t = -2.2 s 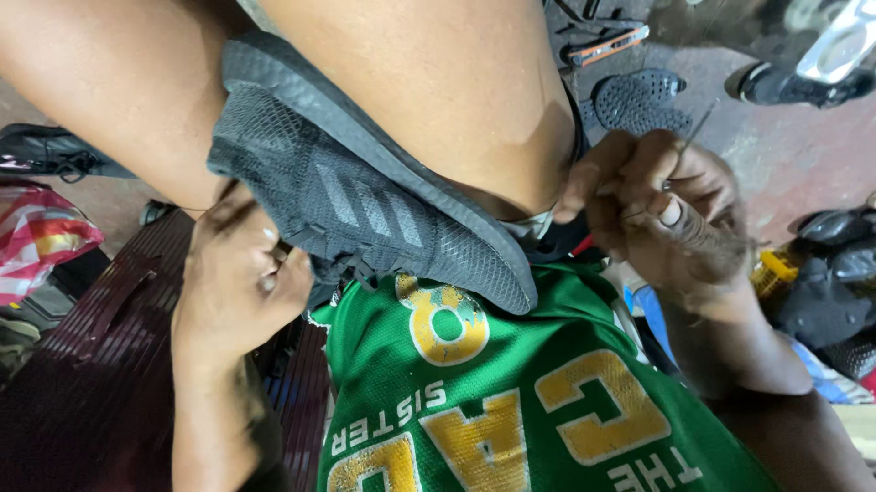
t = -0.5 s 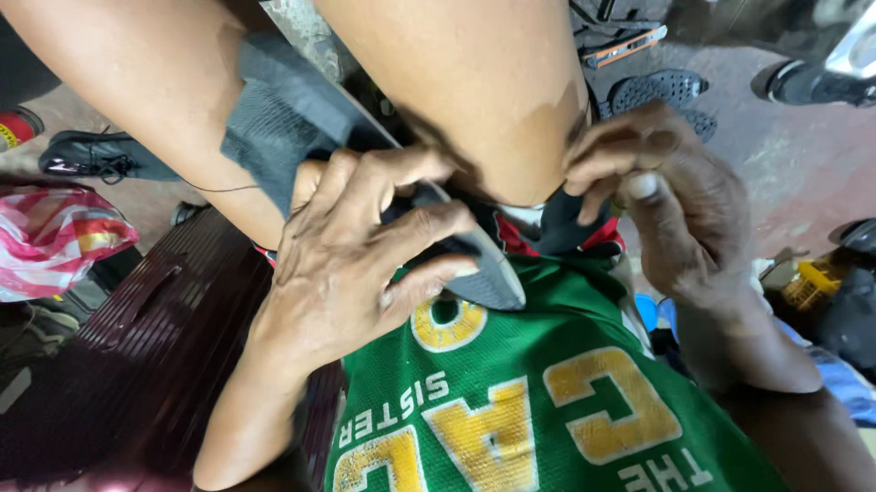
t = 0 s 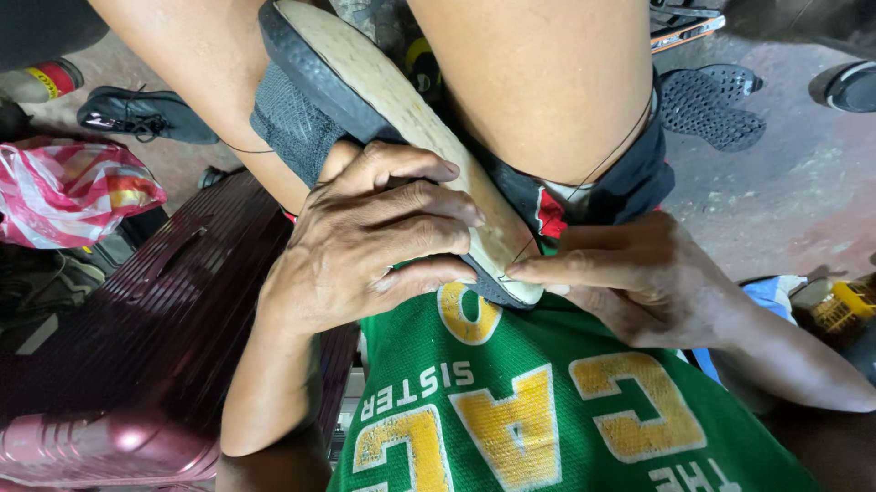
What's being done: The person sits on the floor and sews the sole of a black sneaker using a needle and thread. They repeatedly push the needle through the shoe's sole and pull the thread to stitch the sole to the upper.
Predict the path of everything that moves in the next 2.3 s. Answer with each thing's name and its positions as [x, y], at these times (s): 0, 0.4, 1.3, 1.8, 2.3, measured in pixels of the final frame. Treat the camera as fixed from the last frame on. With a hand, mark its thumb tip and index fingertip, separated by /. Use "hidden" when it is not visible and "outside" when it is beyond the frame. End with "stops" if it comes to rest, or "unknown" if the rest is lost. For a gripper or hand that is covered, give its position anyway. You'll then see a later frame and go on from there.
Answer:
black sneaker with grey stripes and cream sole: [390, 137] [387, 134] [332, 135] [340, 192] [368, 199]
stitching awl needle: [527, 280] [520, 277] [482, 251] hidden hidden
left hand: [467, 291]/[457, 248] [470, 291]/[455, 246] [454, 273]/[440, 228] [356, 266]/[303, 225] [399, 295]/[383, 240]
right hand: [559, 286]/[527, 268] [554, 286]/[512, 261] [547, 299]/[501, 252] [515, 275]/[485, 262] [523, 267]/[493, 257]

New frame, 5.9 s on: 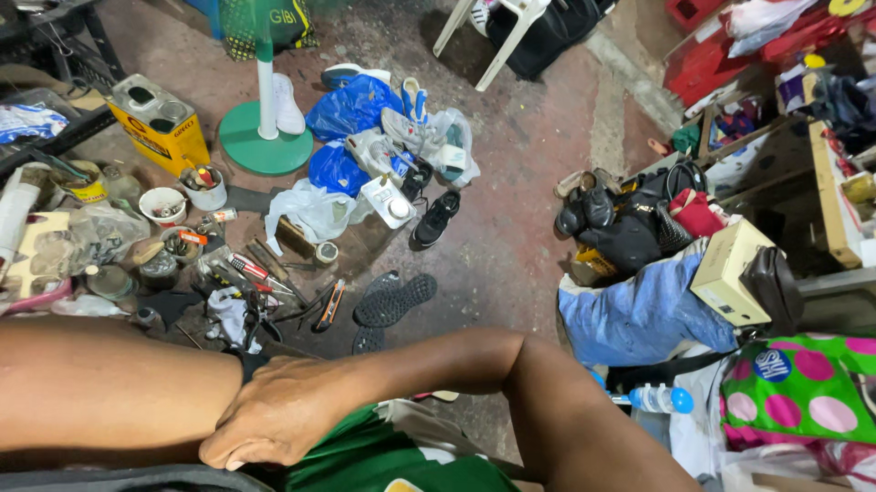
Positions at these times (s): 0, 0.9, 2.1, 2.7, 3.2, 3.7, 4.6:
black sneaker with grey stripes and cream sole: hidden [32, 482] [70, 465] [101, 477] [108, 482] [117, 485] outside
stitching awl needle: hidden hidden hidden hidden hidden [175, 410] [183, 426]
right hand: [235, 470]/[239, 452] [187, 416]/[184, 417] [205, 386]/[185, 395] [212, 390]/[185, 406] [211, 404]/[180, 407] [185, 393]/[184, 397] [202, 417]/[183, 411]

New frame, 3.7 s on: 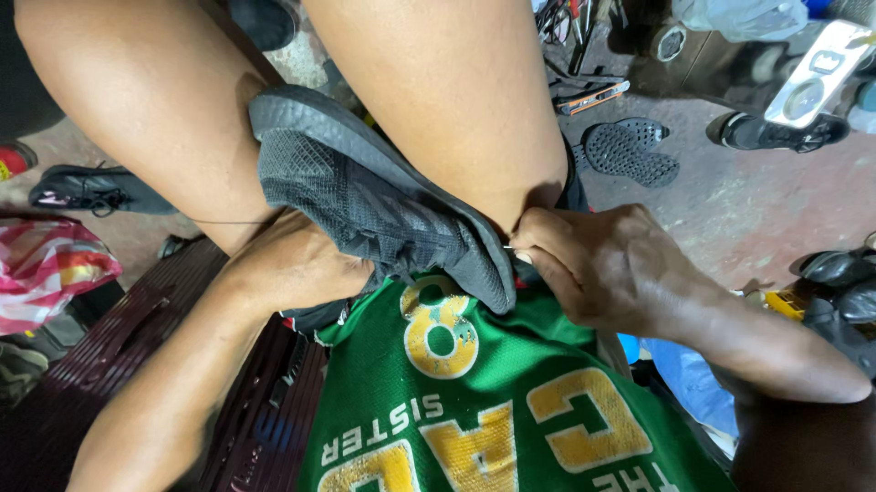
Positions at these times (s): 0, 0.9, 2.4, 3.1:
black sneaker with grey stripes and cream sole: [386, 205] [370, 197] stops
stitching awl needle: [512, 249] [490, 249] [519, 253] [533, 244]
left hand: [370, 253]/[381, 237] [365, 252]/[377, 237] [351, 253]/[362, 245] [333, 258]/[339, 240]
right hand: [540, 247]/[532, 245] [510, 257]/[506, 240] [557, 251]/[558, 232] [545, 257]/[599, 228]

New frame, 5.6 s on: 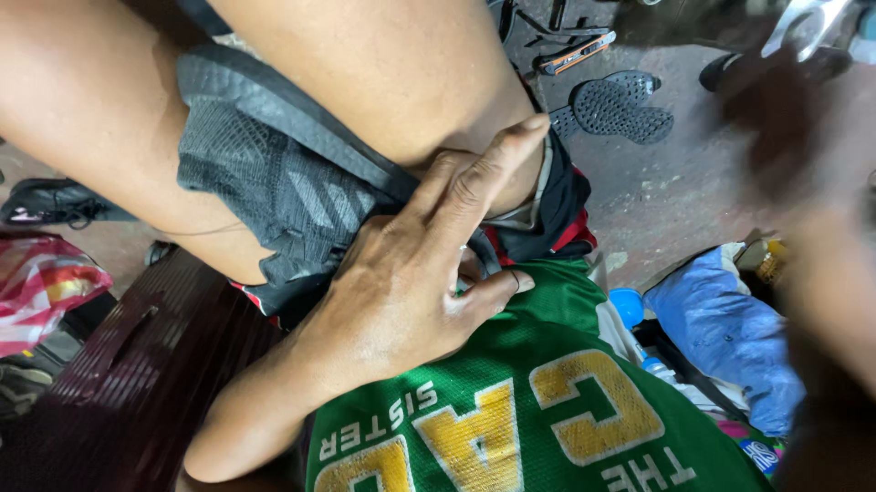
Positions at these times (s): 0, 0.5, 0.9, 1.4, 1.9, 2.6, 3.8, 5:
black sneaker with grey stripes and cream sole: [315, 171] [312, 162] [339, 178] [348, 178] [358, 175] [343, 182] [337, 191] [339, 182]
stitching awl needle: hidden hidden [523, 220] [520, 221] [523, 220] [525, 230] [584, 173] [525, 187]
black sewing thread: [199, 231] [207, 232] [525, 208] [262, 242] [274, 239] [183, 231] [164, 232] [186, 222]
left hand: [527, 293]/[518, 121] [406, 285]/[425, 214] [284, 270]/[270, 254] [237, 251]/[210, 262] [195, 257]/[153, 330] [300, 268]/[302, 233] [328, 264]/[313, 221] [428, 278]/[418, 223]
right hand: [682, 99]/[696, 48] [572, 219]/[539, 168] [477, 273]/[482, 190] [468, 268]/[471, 193] [471, 263]/[474, 190] [501, 284]/[496, 188] [593, 163]/[580, 195] [540, 174]/[509, 216]

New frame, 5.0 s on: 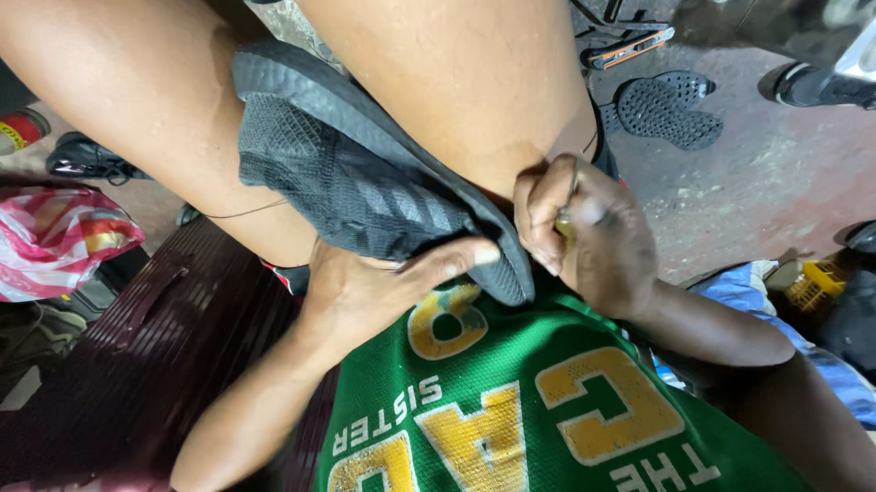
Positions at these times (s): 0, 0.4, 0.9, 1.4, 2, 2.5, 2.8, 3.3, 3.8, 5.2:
black sneaker with grey stripes and cream sole: [383, 178] [359, 217] [330, 204] [318, 208] [350, 182] [352, 172] [354, 170] [358, 170] [353, 172] [349, 192]
stitching awl needle: [568, 205] [617, 236] [473, 322] [470, 304] [485, 241] [477, 243] [471, 236] [485, 229] [461, 229] [483, 253]
black sewing thread: [246, 210] [217, 235] [239, 225] stops
left hand: [460, 278]/[453, 222] [417, 290]/[406, 261] [359, 270]/[355, 224] [378, 295]/[372, 258] [436, 279]/[411, 228] [451, 283]/[404, 222] [447, 275]/[416, 226] [448, 267]/[393, 201] [453, 259]/[417, 219] [418, 284]/[386, 221]
right hand: [585, 196]/[548, 230] [592, 234]/[554, 208] [498, 321]/[457, 306] [500, 309]/[459, 286] [545, 258]/[488, 224] [531, 260]/[488, 232] [522, 255]/[486, 220] [531, 247]/[501, 221] [494, 234]/[479, 219] [509, 257]/[483, 236]

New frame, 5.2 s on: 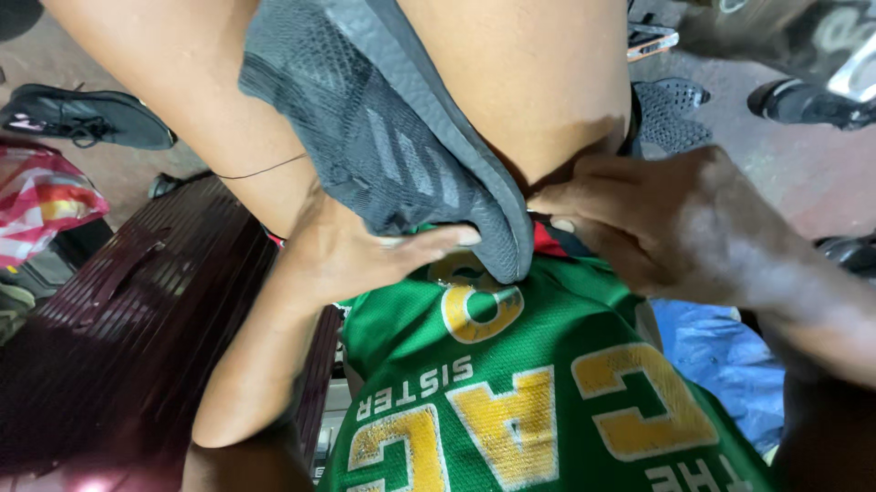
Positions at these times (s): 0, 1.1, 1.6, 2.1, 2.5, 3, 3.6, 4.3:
black sneaker with grey stripes and cream sole: [397, 137] [395, 146] [423, 132] [447, 123] [430, 117] [407, 117] [398, 129] [378, 142]
stitching awl needle: [539, 216] [533, 222] [568, 199] [590, 191] [589, 194] [577, 201] [561, 206] hidden
black sewing thread: [263, 169] [263, 169] hidden hidden hidden [213, 155] [228, 172] [229, 180]
left hand: [467, 247]/[432, 175] [466, 248]/[439, 204] [160, 190]/[132, 180] [286, 192]/[255, 177] [293, 149]/[301, 155] [359, 210]/[364, 176] [377, 188]/[385, 179] [386, 202]/[387, 189]
right hand: [568, 222]/[541, 198] [555, 225]/[547, 213] [587, 198]/[572, 179] [602, 195]/[580, 186] [602, 200]/[586, 186] [606, 202]/[585, 187] [582, 214]/[572, 197] [567, 233]/[551, 205]

